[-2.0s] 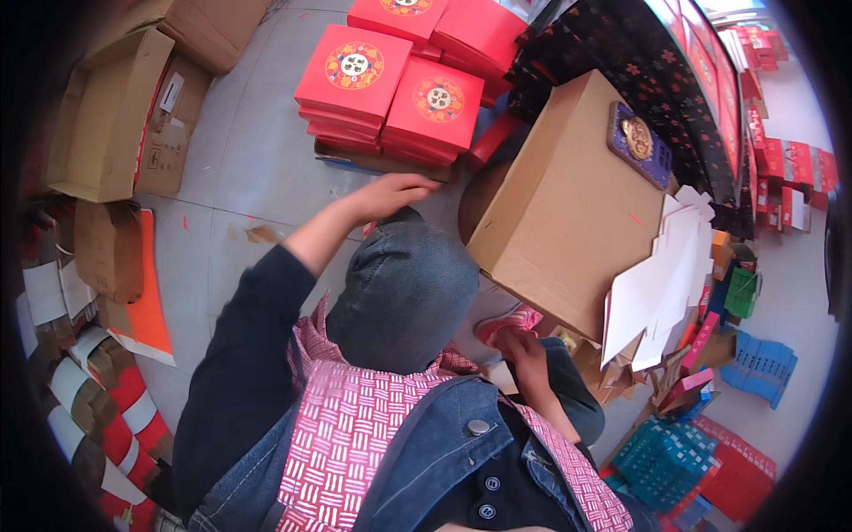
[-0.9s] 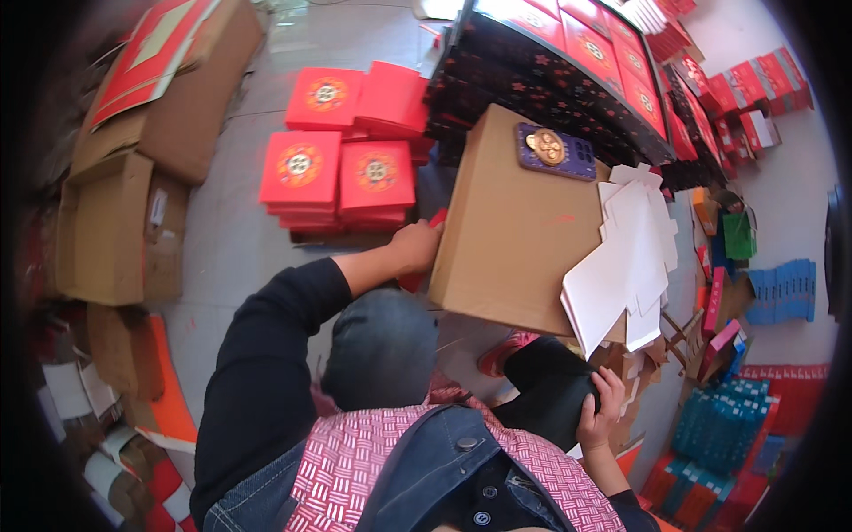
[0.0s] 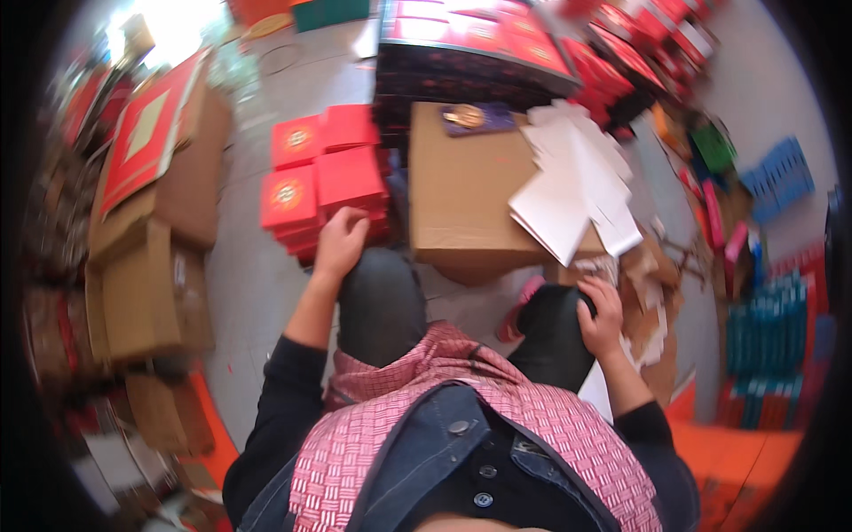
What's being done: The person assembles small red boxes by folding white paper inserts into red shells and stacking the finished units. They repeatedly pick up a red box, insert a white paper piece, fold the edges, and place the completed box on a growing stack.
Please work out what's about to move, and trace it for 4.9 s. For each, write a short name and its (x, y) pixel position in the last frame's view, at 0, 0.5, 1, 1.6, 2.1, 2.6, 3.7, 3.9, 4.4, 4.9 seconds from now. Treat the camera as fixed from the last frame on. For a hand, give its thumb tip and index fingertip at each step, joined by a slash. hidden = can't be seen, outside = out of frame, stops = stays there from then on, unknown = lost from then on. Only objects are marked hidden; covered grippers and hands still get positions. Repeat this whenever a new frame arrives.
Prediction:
red and white cardboard box blank: (564, 193) (564, 193) (565, 195) (550, 223) (575, 310) (571, 357) (579, 359) (578, 364) (571, 363) (564, 362)
left hand: (364, 219)/(363, 216) (498, 219)/(495, 188) (509, 237)/(517, 209) (516, 246)/(530, 233) (572, 300)/(572, 299) (570, 353)/(575, 319) (578, 361)/(592, 316) (582, 361)/(582, 330) (579, 355)/(577, 321) (580, 344)/(575, 338)
right hand: (582, 304)/(583, 286) (557, 253)/(579, 227) (559, 258)/(561, 260) (575, 302)/(578, 303) (600, 293)/(579, 286) (605, 334)/(582, 325) (617, 343)/(602, 322) (611, 347)/(600, 322) (605, 347)/(599, 320) (600, 347)/(594, 321)

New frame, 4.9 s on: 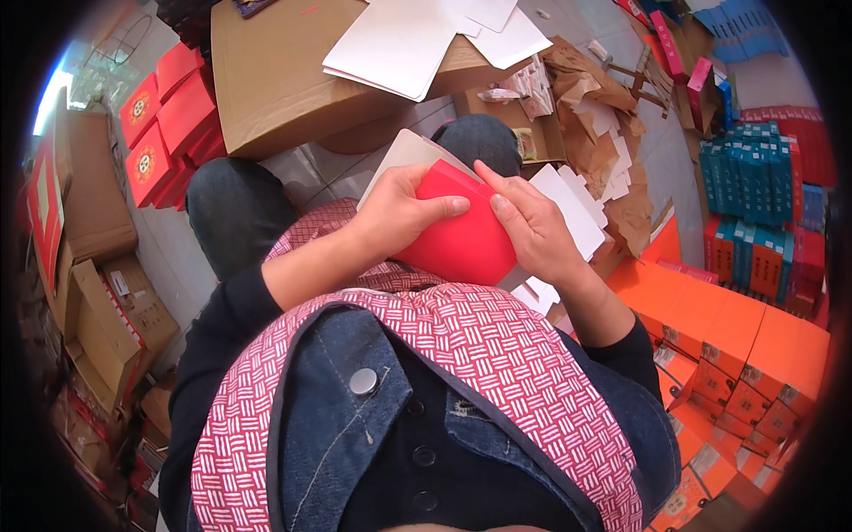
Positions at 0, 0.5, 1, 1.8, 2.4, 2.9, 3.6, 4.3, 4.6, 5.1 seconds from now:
red and white cardboard box blank: (461, 226) (463, 226) (463, 225) (459, 225) (490, 177) (481, 213) (492, 236) (481, 226) (485, 228) (489, 228)
left hand: (465, 201)/(463, 192) (462, 192)/(466, 189) (463, 195)/(467, 192) (460, 189)/(463, 191) (464, 161)/(430, 80) (466, 138)/(480, 135) (473, 164)/(486, 166) (462, 162)/(470, 137) (470, 166)/(476, 152) (501, 188)/(503, 173)
right hand: (498, 200)/(482, 164) (518, 210)/(491, 177) (512, 226)/(487, 190) (512, 230)/(483, 199) (536, 221)/(553, 179) (548, 196)/(531, 181) (520, 183)/(516, 170) (505, 168)/(489, 149) (526, 150)/(512, 142) (534, 184)/(526, 172)

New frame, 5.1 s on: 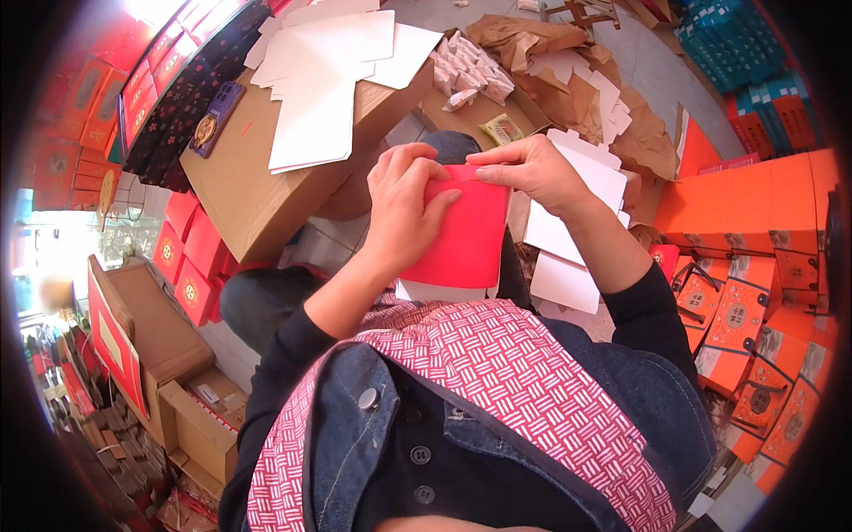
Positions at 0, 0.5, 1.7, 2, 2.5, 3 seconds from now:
red and white cardboard box blank: (458, 231) (459, 234) (444, 235) (445, 238) (445, 246) (433, 249)
left hand: (449, 191)/(441, 178) (455, 188)/(447, 182) (426, 203)/(410, 171) (424, 200)/(412, 186) (423, 207)/(412, 198) (408, 232)/(397, 204)
right hand: (480, 171)/(472, 164) (479, 169)/(472, 170) (491, 200)/(496, 159) (482, 204)/(489, 163) (465, 215)/(474, 178) (444, 226)/(448, 180)

